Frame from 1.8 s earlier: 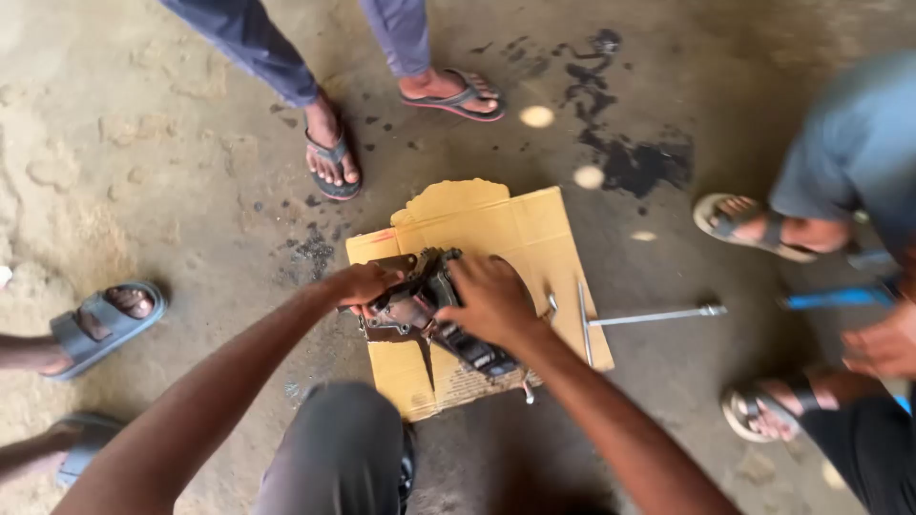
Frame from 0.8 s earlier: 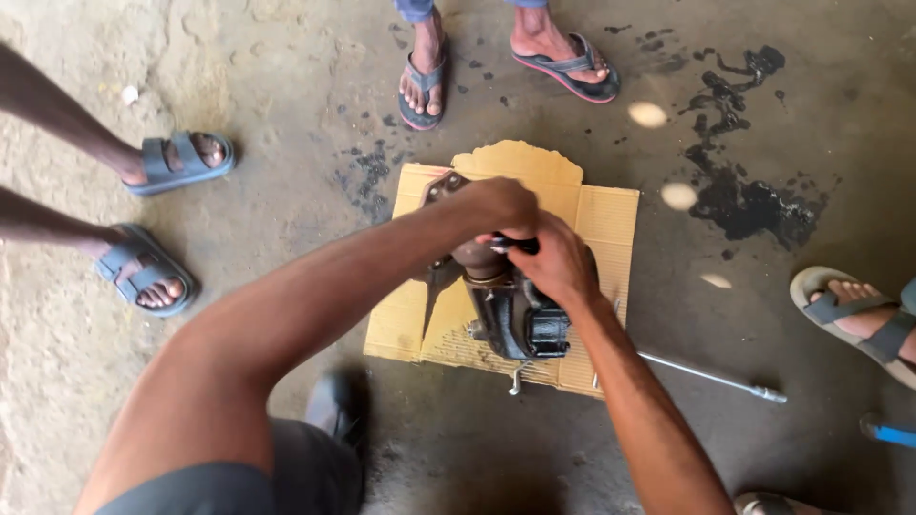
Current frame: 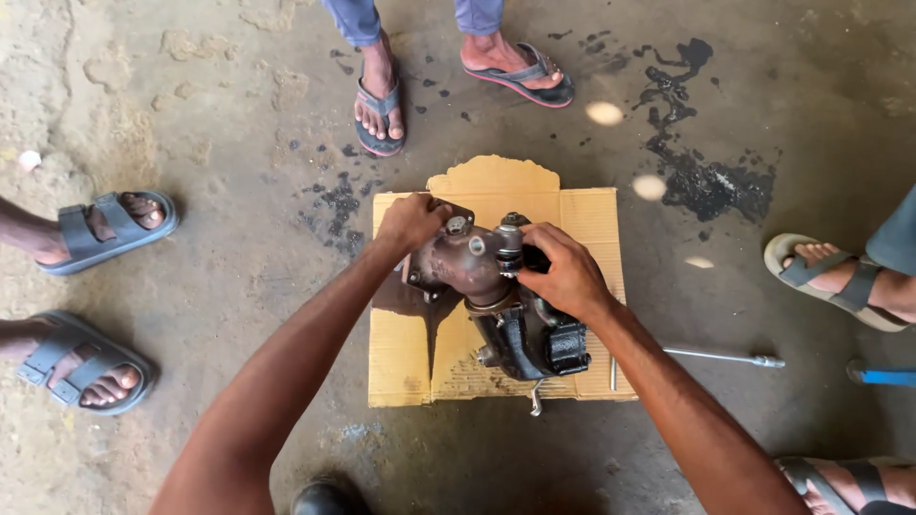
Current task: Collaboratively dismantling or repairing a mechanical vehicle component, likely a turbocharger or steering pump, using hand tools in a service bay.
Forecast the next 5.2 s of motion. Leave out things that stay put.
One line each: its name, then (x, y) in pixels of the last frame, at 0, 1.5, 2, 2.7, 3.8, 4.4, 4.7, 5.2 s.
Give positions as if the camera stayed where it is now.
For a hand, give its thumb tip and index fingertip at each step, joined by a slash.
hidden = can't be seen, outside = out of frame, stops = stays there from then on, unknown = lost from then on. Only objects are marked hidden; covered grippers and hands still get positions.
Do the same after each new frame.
rusty brown and black metal pump assembly: (495, 293) (522, 311) (522, 310) (518, 300) (523, 283) (535, 279) (544, 269) (534, 260)
silver offset ring spanner: (537, 393) (537, 393) (537, 393) (537, 393) (537, 393) (537, 393) (528, 390) (592, 333)
left hand: (453, 209)/(439, 216) (544, 214)/(514, 211) (551, 216)/(529, 206) (554, 205)/(527, 198) (487, 304)/(485, 294) (510, 318)/(475, 282) (516, 307)/(484, 270) (528, 298)/(489, 275)
right hand: (522, 272)/(520, 244) (525, 336)/(538, 312) (510, 340)/(522, 308) (527, 322)/(542, 279) (568, 245)/(581, 209) (606, 330)/(601, 334) (511, 376)/(529, 366) (564, 377)/(573, 383)

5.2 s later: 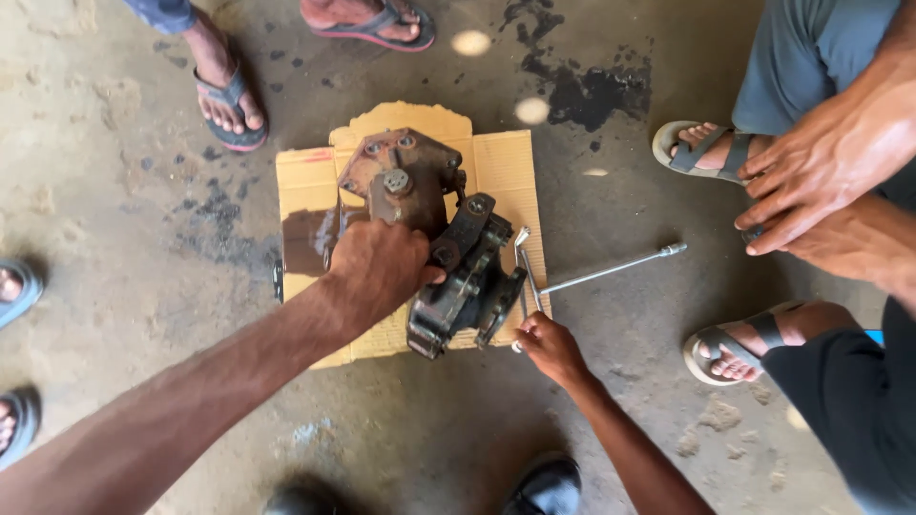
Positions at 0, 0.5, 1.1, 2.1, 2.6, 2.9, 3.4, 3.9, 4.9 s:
rusty brown and black metal pump assembly: (437, 240) (427, 257) (417, 264) (431, 284) (434, 309) (435, 310) (438, 312) (442, 311) (457, 325)
silver offset ring spanner: (521, 290) (529, 314) (525, 368) (517, 416) (540, 446) (545, 408) (557, 402) (551, 394) (556, 402)
left hand: (442, 282)/(395, 269) (449, 277)/(414, 261) (449, 264)/(419, 244) (458, 278)/(435, 254) (470, 314)/(442, 299) (474, 314)/(445, 302) (476, 321)/(447, 307) (483, 321)/(451, 308) (499, 317)/(453, 313)
right hand: (513, 334)/(524, 335) (531, 321)/(542, 318) (528, 361)/(526, 311) (516, 378)/(511, 346) (519, 377)/(518, 325) (526, 313)/(514, 302) (535, 318)/(525, 287) (527, 317)/(522, 291) (538, 344)/(523, 303)

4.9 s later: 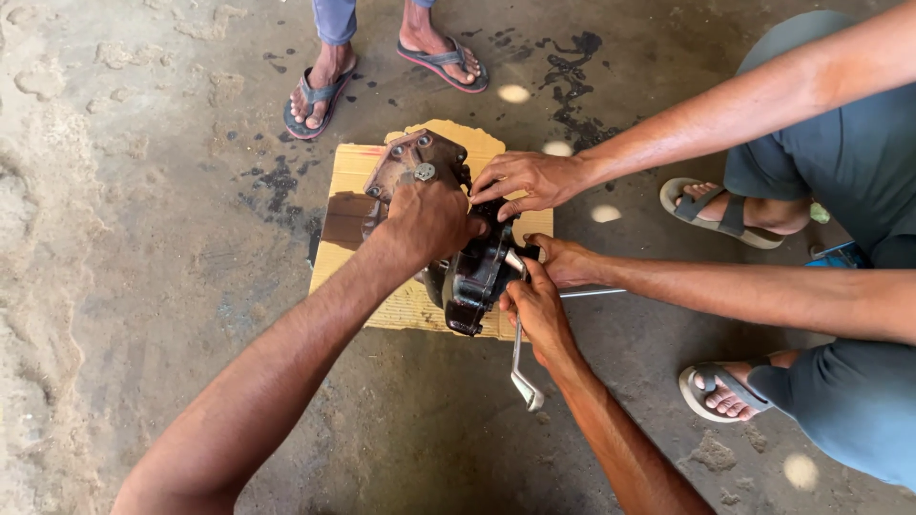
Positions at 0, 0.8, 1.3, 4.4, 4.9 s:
rusty brown and black metal pump assembly: (451, 232) (452, 216) (446, 232) (436, 217) (436, 217)
silver offset ring spanner: (518, 329) (525, 299) (497, 310) stops
left hand: (486, 228)/(450, 225) (479, 219)/(453, 204) (472, 162)/(463, 163) unknown
right hand: (513, 287)/(508, 258) (522, 245)/(513, 244) (572, 211)/(553, 204) (498, 312)/(491, 266) (491, 325)/(487, 270)

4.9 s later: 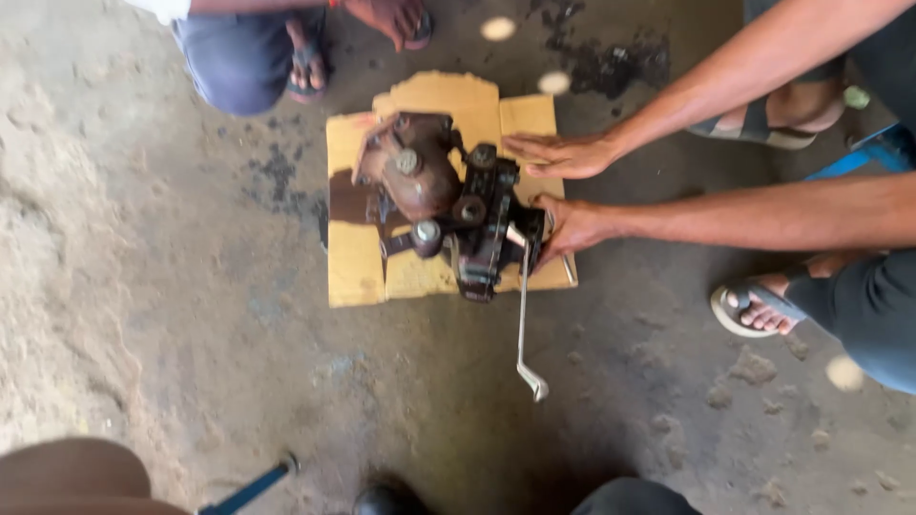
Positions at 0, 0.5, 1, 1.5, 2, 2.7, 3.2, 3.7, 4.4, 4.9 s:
rusty brown and black metal pump assembly: (451, 205) (451, 205) (470, 185) (470, 203) (471, 198) (470, 186) (483, 207) (487, 189) (472, 182) (468, 186)
silver offset ring spanner: (522, 312) (522, 312) (552, 310) (547, 340) (502, 392) (522, 346) (504, 384) (521, 343) (450, 372) (487, 349)
right hand: (539, 273)/(528, 214) (567, 160)/(528, 125) (514, 315)/(526, 279) (536, 302)/(539, 280) (482, 347)/(503, 353) (505, 374)/(497, 375) (474, 393)/(473, 391) (479, 393)/(490, 394) (436, 400)/(477, 407) (488, 334)/(512, 305)

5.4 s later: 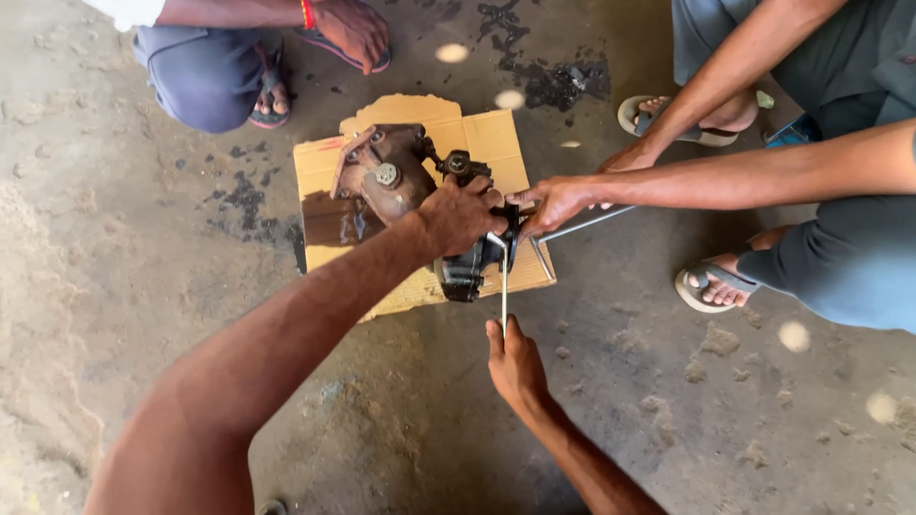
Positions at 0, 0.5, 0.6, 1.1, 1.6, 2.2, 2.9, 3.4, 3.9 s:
rusty brown and black metal pump assembly: (429, 209) (430, 221) (430, 222) (439, 209) (436, 210) (427, 205) (432, 200) (438, 203) (448, 205)
silver offset ring spanner: (505, 308) (521, 296) (534, 299) (522, 293) (537, 323) (509, 335) (504, 343) (511, 354) (504, 370)
left hand: (471, 240)/(495, 236) (473, 246)/(513, 222) (474, 244)/(523, 209) (480, 238)/(504, 236) (482, 244)/(508, 203) (440, 299)/(448, 281) (497, 296)/(496, 274) (494, 295)/(506, 272) (492, 303)/(504, 279)
right hand: (490, 324)/(497, 329) (508, 318)/(509, 306) (518, 332)/(521, 315) (514, 294)/(516, 310) (527, 312)/(532, 292) (497, 322)/(501, 332) (526, 297)/(535, 333) (445, 437)/(478, 437) (472, 466)/(464, 464)

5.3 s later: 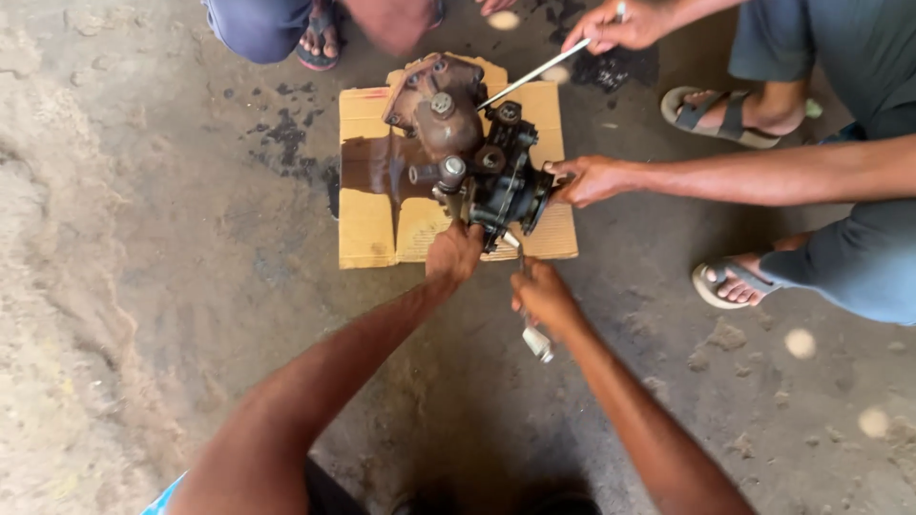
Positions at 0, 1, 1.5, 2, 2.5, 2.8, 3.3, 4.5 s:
rusty brown and black metal pump assembly: (469, 152) (473, 138) (487, 132) (488, 137) (498, 128) (491, 147) (499, 128) (500, 142)
silver offset ring spanner: (525, 293) (520, 272) (500, 271) (484, 277) (487, 265) (459, 296) (463, 285) (469, 279)
left hand: (480, 228)/(465, 238) (508, 208)/(458, 188) (504, 206)/(454, 180) (506, 208)/(459, 179) (511, 209)/(463, 177) (516, 205)/(465, 173) (521, 208)/(471, 171) (496, 253)/(481, 260)
right hand: (517, 278)/(517, 261) (536, 172)/(532, 206) (449, 238)/(469, 258) (572, 171)/(569, 185) (490, 199)/(475, 184) (394, 266)/(418, 285) (386, 249)/(405, 272) (436, 292)/(435, 300)

